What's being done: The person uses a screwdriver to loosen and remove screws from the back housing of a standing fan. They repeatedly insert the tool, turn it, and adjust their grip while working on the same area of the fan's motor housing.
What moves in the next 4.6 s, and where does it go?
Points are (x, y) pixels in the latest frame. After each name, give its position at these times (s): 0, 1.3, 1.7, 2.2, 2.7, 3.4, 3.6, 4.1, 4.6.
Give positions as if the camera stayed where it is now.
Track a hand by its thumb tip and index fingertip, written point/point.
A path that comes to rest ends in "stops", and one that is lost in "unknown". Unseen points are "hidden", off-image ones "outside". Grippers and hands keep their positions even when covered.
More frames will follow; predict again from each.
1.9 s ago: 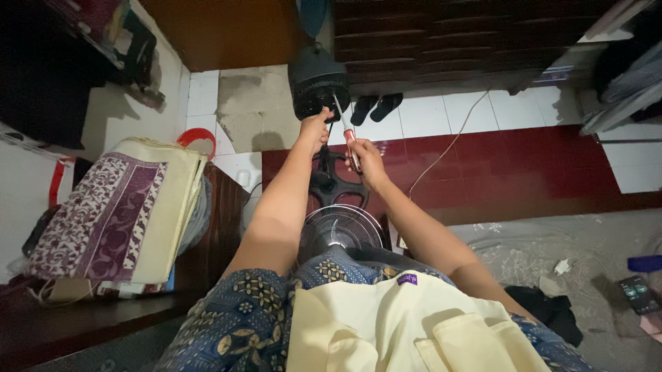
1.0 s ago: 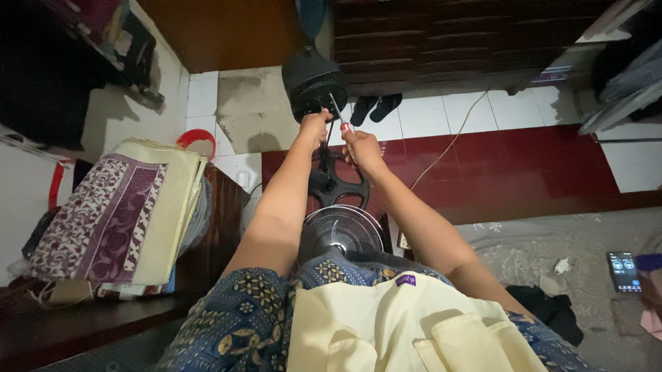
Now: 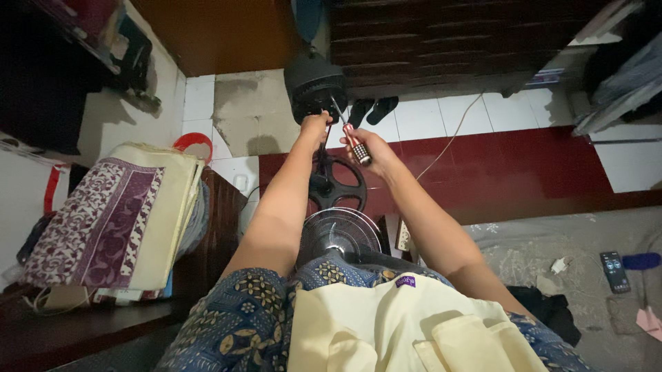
right hand: (351, 128)/(345, 132) (353, 135)/(361, 135) (349, 134)/(345, 140) (355, 127)/(347, 134) (354, 137)/(362, 135) (350, 138)/(359, 132) (355, 130)/(350, 137) (351, 133)/(358, 132) (353, 132)/(363, 133)

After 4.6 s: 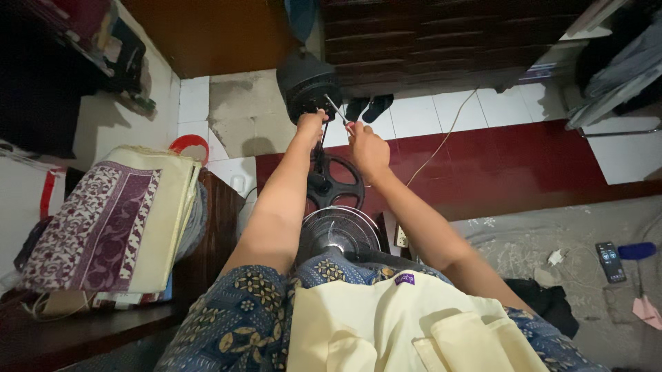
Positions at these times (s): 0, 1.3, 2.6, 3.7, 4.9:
left hand: (322, 109)/(327, 119) (321, 109)/(326, 118) (344, 110)/(338, 121) (341, 111)/(341, 121) (337, 112)/(335, 121)

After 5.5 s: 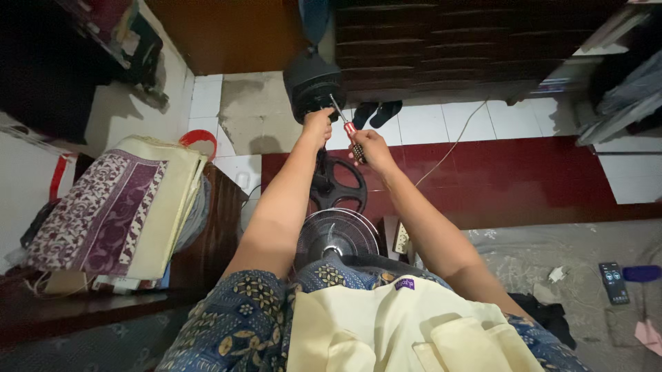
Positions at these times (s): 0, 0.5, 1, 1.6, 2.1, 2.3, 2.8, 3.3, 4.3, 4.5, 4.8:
red-handled screwdriver: (349, 128) (346, 129) (346, 129) (348, 155) (358, 161) (361, 162) (352, 148) (347, 151) stops
small silver screw: hidden hidden hidden hidden hidden hidden (343, 115) (332, 118) stops
left hand: (332, 107)/(328, 115) (324, 99)/(326, 105) (327, 95)/(325, 108) (316, 115)/(317, 125) (308, 129)/(309, 135) (322, 135)/(328, 132) (328, 142)/(336, 140) (315, 122)/(325, 129) (324, 120)/(326, 126) stops
right hand: (355, 133)/(353, 138) (352, 134)/(349, 135) (351, 136)/(350, 138) (359, 159)/(353, 161) (367, 168)/(360, 169) (366, 168)/(360, 171) (355, 155)/(354, 157) (351, 158)/(348, 162) (351, 160)/(346, 160) (352, 158)/(347, 162) (355, 159)/(350, 167)

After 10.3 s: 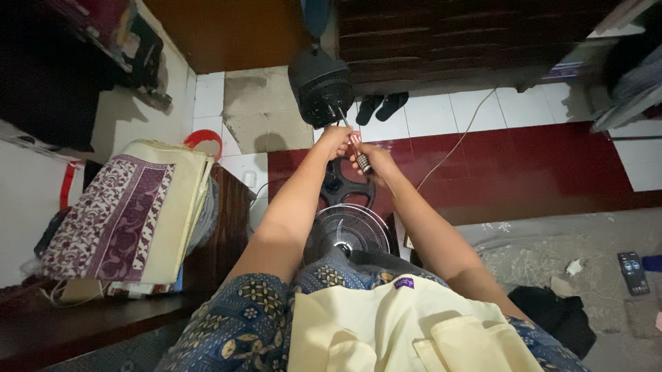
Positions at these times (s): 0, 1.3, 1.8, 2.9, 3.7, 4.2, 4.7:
left hand: (352, 127)/(358, 134) (355, 127)/(352, 135) (353, 128)/(351, 134) (352, 127)/(348, 134) (353, 122)/(347, 130) (350, 122)/(346, 130) (346, 117)/(340, 128)
right hand: (358, 143)/(353, 150) (362, 145)/(365, 142) (371, 148)/(362, 150) (372, 149)/(363, 150) (359, 144)/(364, 148) (361, 141)/(364, 145) (358, 145)/(363, 140)

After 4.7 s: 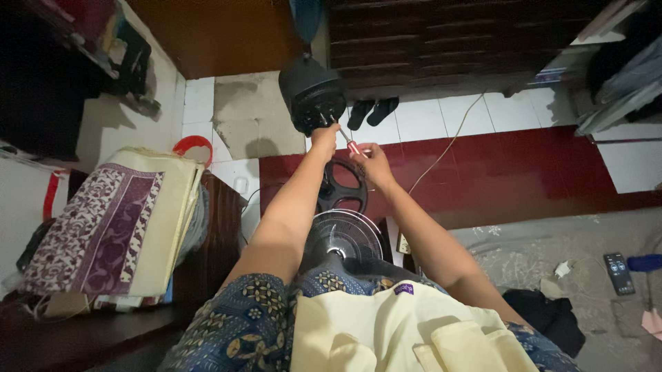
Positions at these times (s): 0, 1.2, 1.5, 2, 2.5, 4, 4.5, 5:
red-handled screwdriver: (352, 146) (347, 150) (347, 151) (348, 152) (349, 151) (361, 163) (372, 158) (368, 161)
left hand: (339, 124)/(333, 134) (333, 120)/(331, 128) (337, 120)/(336, 127) (331, 116)/(330, 127) (330, 118)/(331, 126) (326, 125)/(329, 129) (359, 161)/(358, 170) (351, 166)/(355, 171)
right hand: (352, 151)/(357, 146) (346, 149)/(347, 159) (357, 150)/(347, 155) (349, 152)/(351, 163) (351, 151)/(347, 156) (360, 168)/(360, 173) (360, 163)/(361, 166) (357, 169)/(357, 167)

